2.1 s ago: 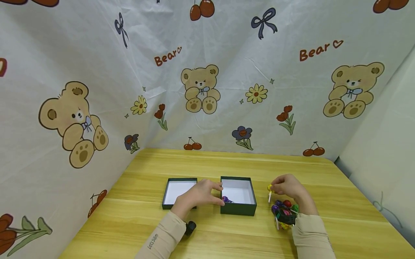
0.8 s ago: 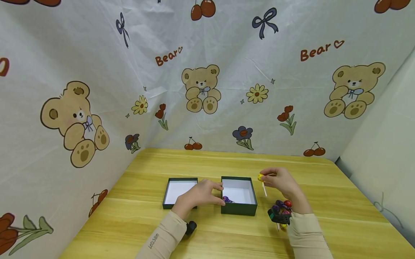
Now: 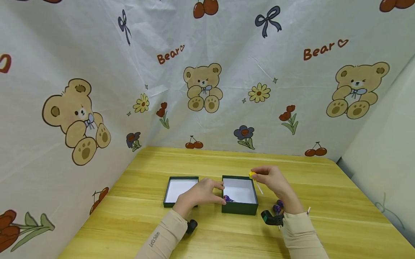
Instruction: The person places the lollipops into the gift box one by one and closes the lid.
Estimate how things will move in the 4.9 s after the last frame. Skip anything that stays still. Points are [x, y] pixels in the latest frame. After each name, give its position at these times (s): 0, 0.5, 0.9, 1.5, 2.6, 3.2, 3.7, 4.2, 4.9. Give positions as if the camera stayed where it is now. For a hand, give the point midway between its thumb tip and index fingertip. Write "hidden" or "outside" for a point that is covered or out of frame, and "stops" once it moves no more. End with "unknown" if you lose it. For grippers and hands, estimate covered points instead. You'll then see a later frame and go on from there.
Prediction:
yellow lollipop: [252, 176] [244, 176] [238, 180] [231, 189] [227, 191] stops
right hand: [255, 174] [247, 177] [240, 180] [234, 189] [229, 192] [229, 194] [229, 195] [230, 194] [233, 185]

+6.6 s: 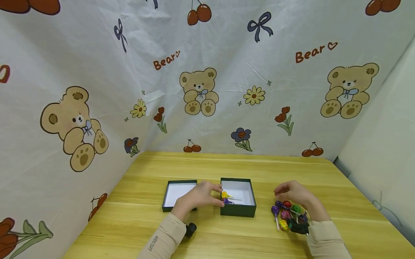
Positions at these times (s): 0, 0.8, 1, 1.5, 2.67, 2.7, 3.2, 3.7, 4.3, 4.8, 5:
purple lollipop: [278, 204] [276, 202] [276, 201] [276, 193] [269, 183] [269, 183] [258, 181] [247, 178] [235, 180] [229, 185] [228, 185]
right hand: [279, 196] [281, 202] [281, 202] [280, 195] [273, 183] [272, 183] [262, 182] [251, 178] [239, 181] [233, 186] [232, 186]

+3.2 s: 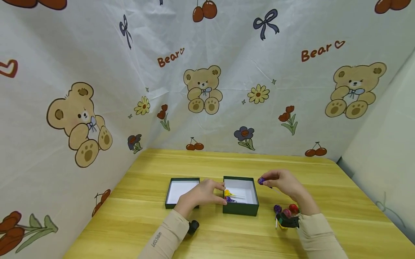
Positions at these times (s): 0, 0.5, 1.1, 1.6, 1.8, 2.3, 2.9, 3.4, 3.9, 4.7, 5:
purple lollipop: [261, 181] [250, 177] [239, 179] [232, 184] [231, 184] [228, 186] [228, 188] stops
right hand: [265, 182] [254, 177] [242, 179] [236, 184] [235, 185] [233, 187] [232, 189] [232, 188] [235, 183] [251, 178] [259, 180]

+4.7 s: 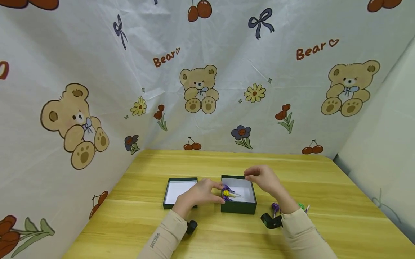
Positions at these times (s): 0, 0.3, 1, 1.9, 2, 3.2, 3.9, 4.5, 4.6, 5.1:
purple lollipop: [276, 207] [276, 207] [276, 207] [274, 208] [274, 208] [270, 195] [264, 187] [247, 181] [245, 180] [236, 184]
right hand: [248, 177] [256, 178] [273, 192] [277, 207] [277, 208] [272, 194] [265, 185] [249, 180] [246, 179] [239, 184]

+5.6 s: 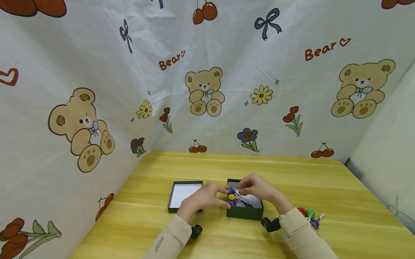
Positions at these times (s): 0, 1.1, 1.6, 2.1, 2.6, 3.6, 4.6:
purple lollipop: [247, 204] [253, 206] [252, 206] [238, 203] stops
right hand: [241, 191] [249, 197] [255, 200] [250, 196] [250, 203] [254, 188] [300, 201]

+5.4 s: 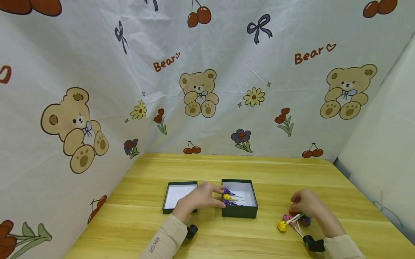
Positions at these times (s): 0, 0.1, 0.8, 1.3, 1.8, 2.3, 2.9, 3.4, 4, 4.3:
red lollipop: [293, 212] [293, 211] [292, 208] [287, 199] [280, 194] [273, 191] [264, 187] [251, 187] [237, 190] [233, 191]
right hand: [294, 206] [294, 208] [292, 207] [288, 197] [281, 193] [275, 193] [265, 188] [252, 187] [238, 189] [234, 191]

